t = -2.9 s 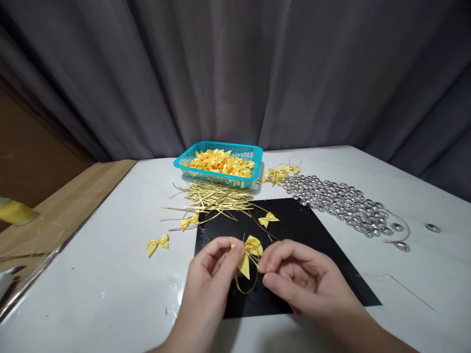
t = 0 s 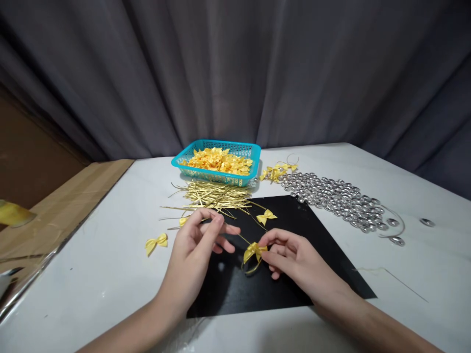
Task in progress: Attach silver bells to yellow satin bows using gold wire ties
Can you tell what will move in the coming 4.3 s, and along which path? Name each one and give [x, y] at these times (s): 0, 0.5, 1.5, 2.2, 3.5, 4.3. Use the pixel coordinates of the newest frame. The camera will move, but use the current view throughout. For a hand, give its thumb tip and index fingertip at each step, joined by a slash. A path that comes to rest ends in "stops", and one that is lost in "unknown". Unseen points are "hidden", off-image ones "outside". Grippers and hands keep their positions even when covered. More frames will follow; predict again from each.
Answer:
yellow satin bow with gold tie and bell: [254, 252] [251, 255] [251, 271] [256, 258] [245, 252] [254, 260]
left hand: [225, 212]/[221, 222] [228, 215]/[226, 230] [251, 240]/[248, 252] [252, 256]/[250, 259] [244, 243]/[244, 252] [250, 250]/[254, 262]
right hand: [255, 252]/[260, 248] [255, 251]/[254, 250] [249, 262]/[246, 258] [267, 235]/[267, 248] [253, 254]/[249, 259] [264, 250]/[261, 258]

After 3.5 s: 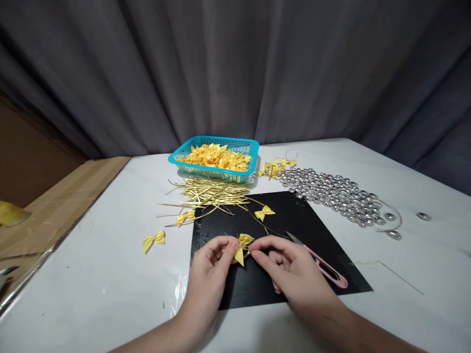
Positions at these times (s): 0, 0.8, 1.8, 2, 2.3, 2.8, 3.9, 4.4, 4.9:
yellow satin bow with gold tie and bell: [243, 248] [251, 255] [260, 277] [259, 278] [258, 279] [261, 284] [258, 270] [259, 272] [255, 267]
left hand: [242, 239]/[242, 247] [248, 246]/[252, 258] [254, 267]/[253, 281] [254, 265]/[252, 279] [256, 264]/[254, 278] [259, 277]/[259, 285] [260, 269]/[257, 267] [259, 261]/[259, 266] [255, 254]/[254, 263]
right hand: [250, 250]/[247, 255] [262, 245]/[259, 253] [269, 258]/[256, 263] [271, 260]/[253, 263] [269, 261]/[254, 267] [258, 256]/[260, 265] [254, 252]/[256, 255] [251, 252]/[255, 258] [257, 251]/[257, 261]

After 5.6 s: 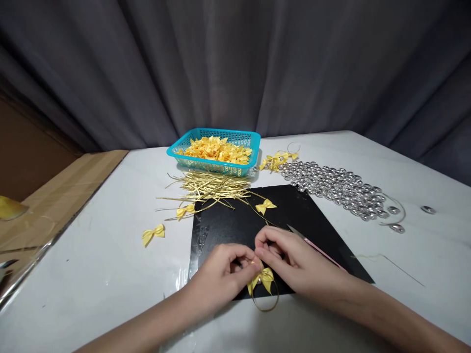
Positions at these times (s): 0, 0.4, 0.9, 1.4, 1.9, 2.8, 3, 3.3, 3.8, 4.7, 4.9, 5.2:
yellow satin bow with gold tie and bell: [261, 279] [263, 288] [257, 267] [256, 270] [254, 262] [258, 267] [260, 275] [260, 286] [256, 303] [260, 278] [258, 272] [257, 267]
left hand: [264, 264]/[261, 279] [267, 274]/[265, 285] [260, 252]/[257, 260] [260, 254]/[262, 262] [257, 246]/[259, 256] [258, 250]/[259, 263] [262, 259]/[260, 271] [265, 269]/[257, 283] [261, 288]/[248, 301] [263, 263]/[261, 268] [261, 257]/[259, 265] [262, 252]/[257, 261]
right hand: [256, 247]/[258, 257] [262, 256]/[266, 262] [261, 250]/[266, 263] [263, 254]/[267, 265] [261, 248]/[264, 259] [263, 245]/[261, 255] [263, 250]/[263, 260] [259, 257]/[261, 266] [262, 267]/[269, 281] [271, 265]/[280, 277] [267, 258]/[270, 273] [260, 255]/[260, 261]

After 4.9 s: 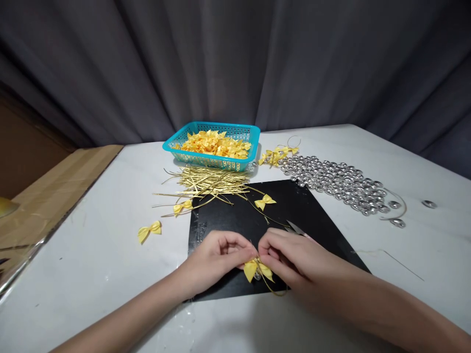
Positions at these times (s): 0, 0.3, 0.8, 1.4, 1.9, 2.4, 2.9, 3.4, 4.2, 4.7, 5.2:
yellow satin bow with gold tie and bell: [258, 269] [257, 264] [257, 262] [259, 270] [257, 267] [254, 264] [256, 258] [256, 252] [259, 253] stops
right hand: [266, 254]/[270, 270] [259, 252]/[259, 258] [267, 246]/[265, 257] [257, 245]/[259, 256] [257, 242]/[256, 253] [252, 239]/[251, 241] [258, 236]/[254, 241] [263, 233]/[257, 242] [280, 225]/[277, 238] [287, 218]/[285, 233] [282, 206]/[279, 216]

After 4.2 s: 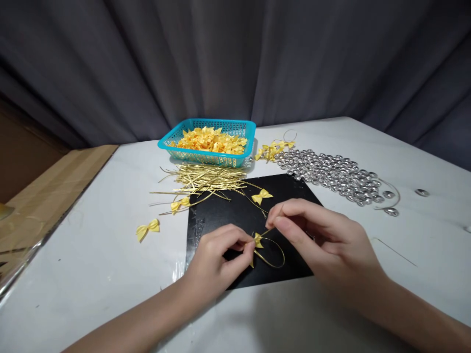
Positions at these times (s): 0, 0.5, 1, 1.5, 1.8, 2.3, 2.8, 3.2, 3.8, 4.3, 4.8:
yellow satin bow with gold tie and bell: [255, 245] [259, 246] [258, 244] [261, 250] [260, 250] [253, 246] [246, 246] [251, 250] [257, 247] [248, 230] [249, 230]
pink thread snips: hidden hidden hidden hidden hidden hidden [307, 235] [312, 221] [272, 226] [277, 221] [278, 229]
left hand: [250, 246]/[255, 254] [252, 245]/[255, 254] [251, 246]/[257, 247] [253, 246]/[266, 246] [251, 247]/[265, 247] [255, 242]/[255, 247] [252, 236]/[248, 244] [253, 239]/[251, 241] [252, 240]/[255, 235] [237, 225]/[251, 225] [246, 238]/[249, 225]
right hand: [275, 217]/[272, 230] [281, 210]/[280, 224] [277, 199]/[274, 209] [270, 203]/[268, 212] [271, 197]/[270, 205] [265, 199]/[265, 206] [298, 231]/[303, 221] [307, 221]/[309, 224] [267, 223]/[260, 233] [275, 220]/[273, 232] [271, 228]/[277, 243]

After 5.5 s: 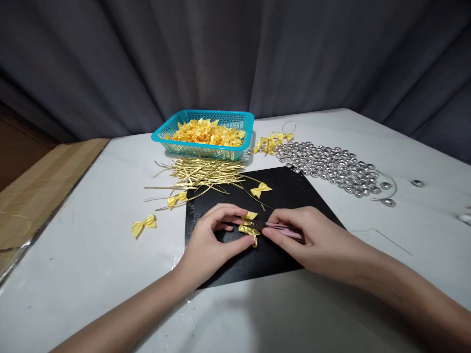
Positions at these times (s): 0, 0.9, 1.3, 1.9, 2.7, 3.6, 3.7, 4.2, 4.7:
yellow satin bow with gold tie and bell: [249, 227] [246, 236] [249, 240] [249, 239] [251, 246] stops
pink thread snips: [278, 228] [272, 230] [271, 230] [273, 232] [272, 235] stops
left hand: [254, 237]/[249, 217] [243, 228]/[250, 219] [248, 230]/[252, 227] [246, 229]/[254, 230] [252, 239]/[255, 227] stops
right hand: [263, 230]/[275, 242] [258, 232]/[275, 246] [256, 231]/[273, 247] [258, 234]/[276, 249] [257, 235]/[274, 250] stops

